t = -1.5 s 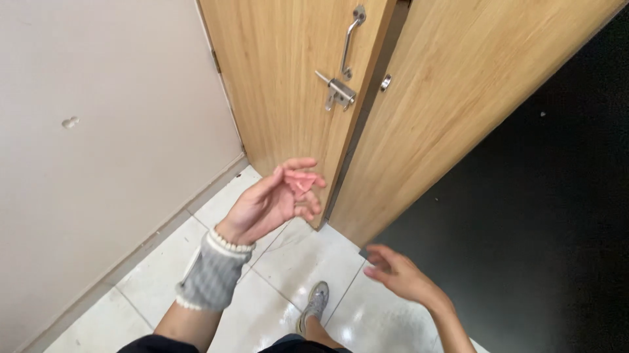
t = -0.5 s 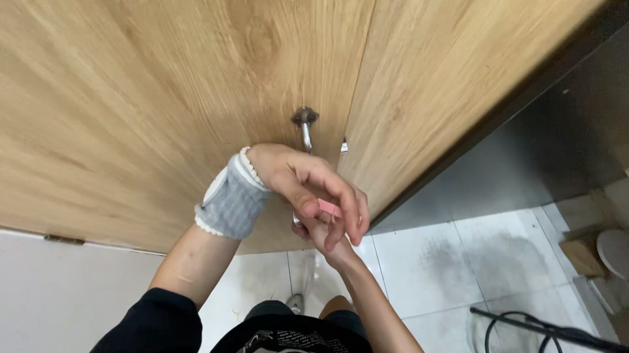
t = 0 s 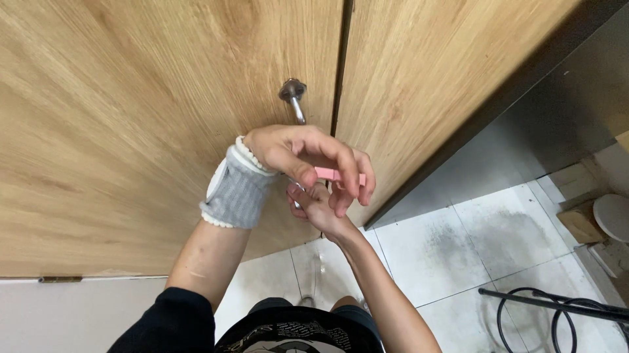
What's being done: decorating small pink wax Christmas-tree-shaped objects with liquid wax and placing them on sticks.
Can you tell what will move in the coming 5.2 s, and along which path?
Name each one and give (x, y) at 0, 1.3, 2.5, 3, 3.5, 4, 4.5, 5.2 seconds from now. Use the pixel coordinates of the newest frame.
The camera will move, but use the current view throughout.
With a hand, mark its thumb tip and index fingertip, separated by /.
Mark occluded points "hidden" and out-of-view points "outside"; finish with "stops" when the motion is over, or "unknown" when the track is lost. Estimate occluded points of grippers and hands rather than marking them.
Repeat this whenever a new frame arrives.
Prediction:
pink wax Christmas tree: (332, 175) (348, 173) (623, 198) (563, 186) (564, 162) outside outside outside
black woven-pattern stool with backrest: hidden (495, 245) (544, 281) (504, 236) (537, 223) (537, 223) hidden hidden
left hand: (307, 179)/(343, 192) (340, 146)/(368, 163) (627, 174)/outside (576, 160)/(581, 177) (583, 143)/(575, 156) outside outside outside
right hand: (289, 184)/(292, 201) (342, 253)/(346, 261) (427, 281)/(441, 283) (414, 253)/(413, 248) outside outside outside outside

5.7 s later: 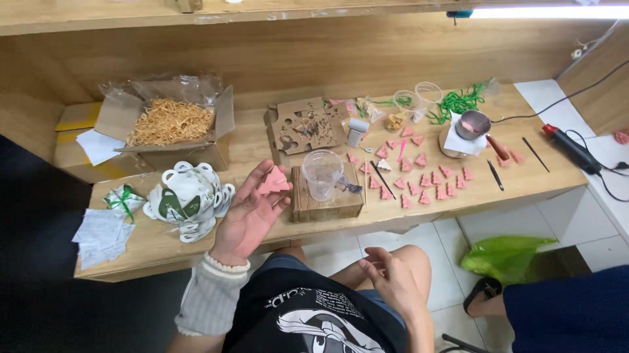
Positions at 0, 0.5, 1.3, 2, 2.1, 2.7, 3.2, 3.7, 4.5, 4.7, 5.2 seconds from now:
pink wax Christmas tree: (275, 181) (294, 194) (282, 169) (301, 145) (305, 146) (313, 145) (315, 147) (315, 149) (316, 153) (316, 151) (310, 147)
small flat brush with metal ferrule: (349, 186) (349, 186) (349, 186) (342, 186) (345, 186) (368, 150) (335, 139) (338, 133) (343, 131) (341, 131) (336, 136)
left hand: (253, 196)/(270, 163) (273, 215)/(290, 188) (262, 166)/(278, 160) (289, 145)/(299, 132) (292, 147)/(302, 135) (311, 159)/(318, 135) (315, 161)/(321, 140) (314, 162)/(321, 138) (316, 166)/(321, 139) (316, 163)/(322, 138) (300, 133)/(318, 142)
right hand: (363, 262)/(367, 251) (363, 270)/(367, 258) (360, 222)/(365, 217) (348, 187)/(361, 199) (344, 187)/(358, 198) (387, 148)/(387, 148) (356, 133)/(356, 133) (360, 128)/(362, 127) (362, 132)/(363, 130) (359, 131)/(360, 129) (358, 135)/(359, 133)

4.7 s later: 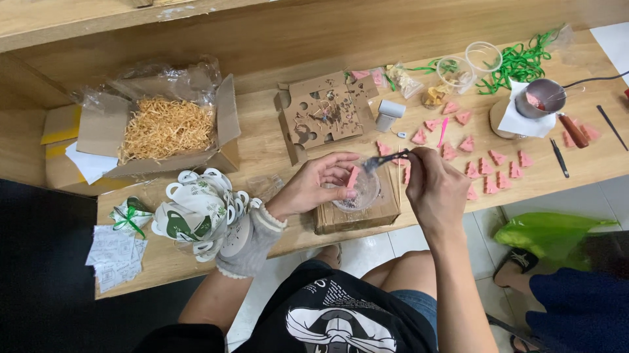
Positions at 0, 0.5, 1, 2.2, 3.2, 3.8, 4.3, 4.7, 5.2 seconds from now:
pink wax Christmas tree: (352, 178) (344, 170) (345, 168) (346, 165) (351, 166) (353, 167) (348, 167) stops
small flat brush with metal ferrule: (387, 159) (381, 167) (386, 165) (386, 171) (384, 176) (391, 176) (384, 179) (383, 178) (378, 182)
left hand: (353, 197)/(359, 158) (331, 153)/(353, 161) (333, 154)/(351, 162) (332, 153)/(349, 159) (338, 156)/(352, 159) (339, 159)/(349, 158) (350, 173)/(347, 156) (348, 175)/(343, 156) (334, 165)/(347, 154)
right hand: (412, 157)/(413, 154) (411, 163)/(412, 161) (417, 166)/(419, 164) (414, 178)/(415, 179) (413, 180)/(414, 182) (416, 184)/(419, 187) (410, 185)/(414, 190) (405, 185)/(409, 192) (404, 188)/(407, 193)

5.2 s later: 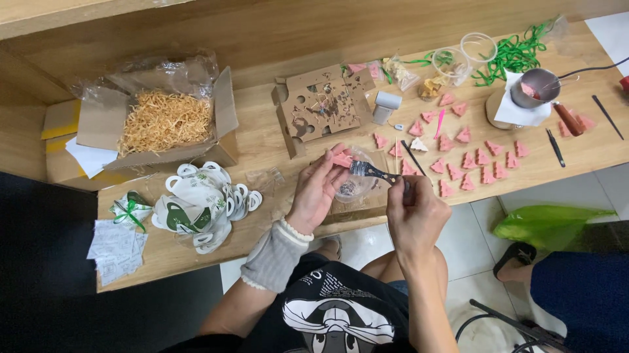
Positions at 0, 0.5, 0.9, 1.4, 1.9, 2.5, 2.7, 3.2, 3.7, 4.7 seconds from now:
pink wax Christmas tree: (342, 159) (348, 159) (349, 156) (351, 172) (350, 178) (351, 178) (349, 181) (345, 182) (338, 171) (342, 165)
small flat brush with metal ferrule: (374, 173) (375, 171) (375, 172) (390, 168) (386, 161) (390, 154) (384, 162) (385, 163) (418, 152) (386, 195)
left hand: (331, 158)/(344, 146) (339, 162)/(344, 143) (340, 161)/(340, 140) (343, 150)/(356, 166) (350, 173)/(358, 163) (349, 173)/(358, 171) (345, 174)/(357, 167) (342, 173)/(358, 167) (333, 168)/(349, 155) (343, 171)/(347, 155)
right hand: (400, 178)/(403, 184) (403, 177)/(406, 184) (406, 177)/(409, 183) (420, 164)/(425, 162) (414, 157)/(418, 155) (415, 155)/(418, 155) (414, 158)/(417, 157) (412, 163)/(414, 162) (441, 161)/(443, 162) (432, 174)/(441, 163)

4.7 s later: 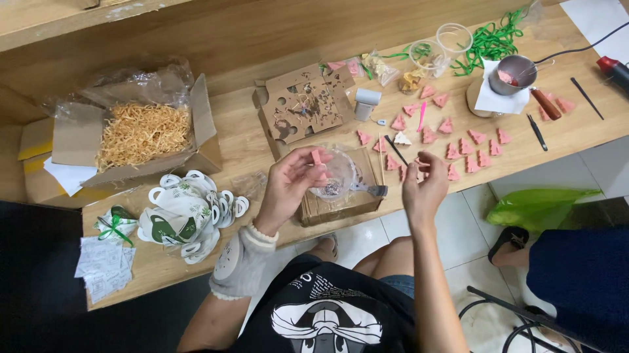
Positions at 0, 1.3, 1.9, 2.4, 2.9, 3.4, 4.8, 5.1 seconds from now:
thin black paintbrush: (396, 150) hidden (365, 202) (362, 194) (366, 192) (361, 192) (356, 188) (356, 186)
left hand: (319, 168)/(323, 152) (302, 151)/(319, 146) (314, 153)/(325, 150) (314, 153)/(327, 149) (312, 153)/(326, 149) (310, 154)/(323, 150) (302, 148)/(315, 145) (304, 147)/(317, 144)
right hand: (410, 164)/(419, 152) (408, 164)/(404, 145) (358, 185)/(347, 189) (355, 188)/(342, 184) (357, 187)/(345, 185) (356, 186)/(345, 184) (356, 188)/(343, 183) (352, 183)/(342, 180)

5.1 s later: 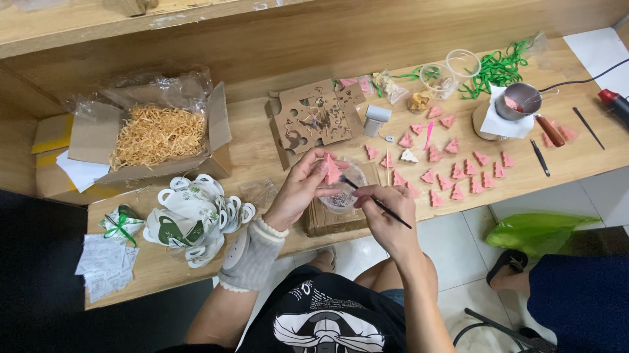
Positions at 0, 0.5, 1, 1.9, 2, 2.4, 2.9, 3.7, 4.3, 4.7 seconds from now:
pink wax Christmas tree: (331, 171) (322, 160) (339, 182) (466, 166) (466, 158) (439, 129) (417, 127) (467, 174) (464, 179) (459, 182)
thin black paintbrush: (376, 202) (388, 205) (399, 208) outside outside (506, 170) (466, 153) stops
left hand: (324, 160)/(336, 159) (310, 152)/(323, 147) (326, 175)/(339, 167) (453, 159)/(462, 159) (453, 150)/(461, 148) (430, 124)/(436, 120) (407, 122)/(413, 116) (456, 169)/(459, 162) (452, 177)/(456, 170) (448, 181)/(451, 175)
right hand: (369, 198)/(359, 195) (377, 201)/(368, 199) (392, 196)/(386, 189) outside outside (485, 179)/(486, 174) (476, 150)/(484, 151) (477, 142)/(475, 145) (483, 136)/(477, 144) (483, 138)/(481, 148)

